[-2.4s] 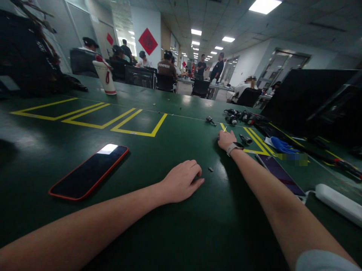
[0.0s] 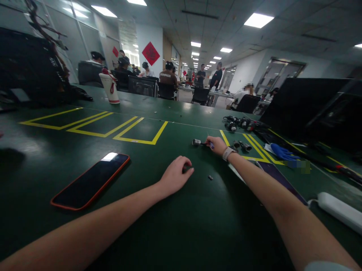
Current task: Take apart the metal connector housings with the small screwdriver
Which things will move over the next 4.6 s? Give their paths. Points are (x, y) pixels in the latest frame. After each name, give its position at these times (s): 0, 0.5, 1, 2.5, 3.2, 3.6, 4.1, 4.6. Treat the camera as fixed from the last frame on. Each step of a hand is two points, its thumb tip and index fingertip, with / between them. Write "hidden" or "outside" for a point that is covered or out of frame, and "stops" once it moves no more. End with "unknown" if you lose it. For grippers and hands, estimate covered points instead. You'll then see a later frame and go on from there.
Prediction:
small purple-handled screwdriver: (211, 145) (208, 162) (208, 181) (227, 174) (226, 184) (220, 200) (218, 203) (227, 175)
metal connector housing: (199, 143) (190, 163) (184, 167) (193, 172) (196, 172) (196, 176) (195, 178) (194, 175)
left hand: (193, 170)/(191, 167) (190, 169)/(193, 162) (181, 169)/(188, 163) (193, 178)/(196, 164) (196, 177)/(197, 164) (198, 177)/(197, 168) (198, 176)/(197, 171) (193, 175)/(196, 167)
right hand: (204, 146)/(204, 142) (204, 167)/(202, 167) (202, 189)/(201, 184) (221, 164)/(219, 176) (218, 181)/(212, 183) (209, 198)/(203, 196) (207, 201)/(200, 199) (222, 169)/(219, 180)

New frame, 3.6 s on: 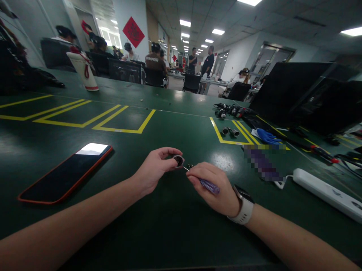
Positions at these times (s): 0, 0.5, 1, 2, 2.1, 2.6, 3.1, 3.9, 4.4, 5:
small purple-handled screwdriver: (202, 181) (199, 184) (211, 159) (217, 164) (216, 164) (213, 164) (216, 163) (217, 160) (212, 160) (211, 160)
tiny dark screw: (193, 165) (193, 165) (192, 166) (201, 184) (201, 184) (204, 184) (206, 184) (202, 178) (199, 172) (196, 170)
right hand: (191, 181)/(185, 180) (188, 183)/(182, 182) (206, 152)/(204, 164) (209, 155)/(212, 171) (207, 157)/(211, 173) (206, 155)/(210, 168) (208, 156)/(213, 167) (211, 152)/(213, 164) (205, 158)/(208, 162) (203, 160)/(204, 165)

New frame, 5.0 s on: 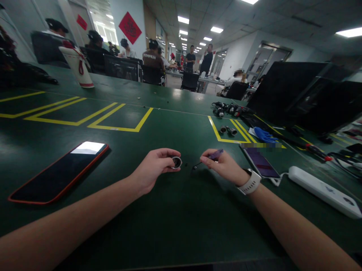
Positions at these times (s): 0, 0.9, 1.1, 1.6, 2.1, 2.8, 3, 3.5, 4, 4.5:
small purple-handled screwdriver: (208, 158) (214, 159) (212, 161) (209, 161) (206, 180) (202, 192) (200, 193) (211, 158) (206, 161) (205, 164)
left hand: (177, 164)/(181, 155) (176, 165)/(180, 155) (176, 164)/(180, 155) (176, 162)/(179, 151) (181, 164)/(183, 153) (183, 162)/(185, 156) (182, 162)/(186, 157) (179, 162)/(180, 151) (178, 161)/(180, 151) (181, 170)/(184, 159)
right hand: (200, 158)/(201, 163) (202, 154)/(203, 165) (199, 158)/(202, 167) (202, 152)/(202, 165) (192, 175)/(188, 179) (189, 181)/(184, 185) (189, 182)/(184, 187) (201, 150)/(199, 162) (195, 154)/(194, 165) (192, 158)/(191, 171)

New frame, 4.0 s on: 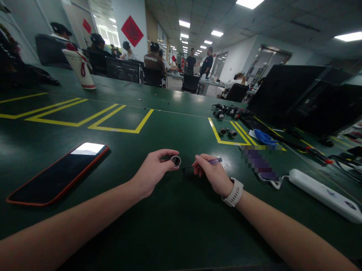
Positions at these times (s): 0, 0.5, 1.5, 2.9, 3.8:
small purple-handled screwdriver: (205, 163) (205, 166) (211, 170) (202, 191) (211, 153)
metal connector housing: (175, 161) (178, 169) (177, 162) (180, 168) (169, 135)
left hand: (178, 163)/(180, 153) (181, 172)/(184, 161) (181, 166)/(179, 154) (181, 166)/(186, 159) (173, 141)/(172, 130)
right hand: (194, 156)/(194, 167) (191, 160)/(191, 173) (198, 161)/(193, 172) (187, 181)/(185, 188) (199, 147)/(204, 151)

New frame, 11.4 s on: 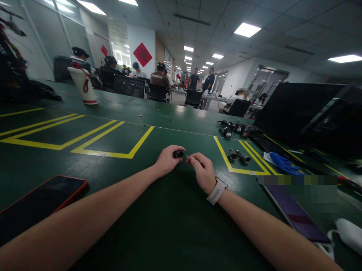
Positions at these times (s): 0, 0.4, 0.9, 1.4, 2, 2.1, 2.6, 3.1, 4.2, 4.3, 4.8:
small purple-handled screwdriver: (193, 160) (193, 160) (193, 157) (195, 156) (195, 157) (197, 156) (196, 157) (246, 170) (235, 144) hidden hidden
metal connector housing: (179, 154) (178, 154) (178, 151) (177, 147) (177, 147) (177, 147) (187, 159) (234, 163) hidden hidden hidden
left hand: (181, 160)/(186, 152) (181, 159)/(184, 151) (183, 157)/(184, 148) (184, 152)/(182, 143) (184, 151)/(182, 143) (185, 151)/(182, 143) (189, 171)/(195, 149) (194, 171)/(196, 151) (193, 171)/(197, 160) stops
right hand: (191, 158)/(187, 164) (194, 156)/(189, 161) (195, 154)/(190, 158) (196, 156)/(190, 159) (192, 157)/(189, 160) (193, 156)/(190, 158) (188, 161)/(191, 155) (236, 169)/(239, 167) (225, 154)/(227, 151) (227, 154)/(229, 150) (233, 156)/(231, 150)

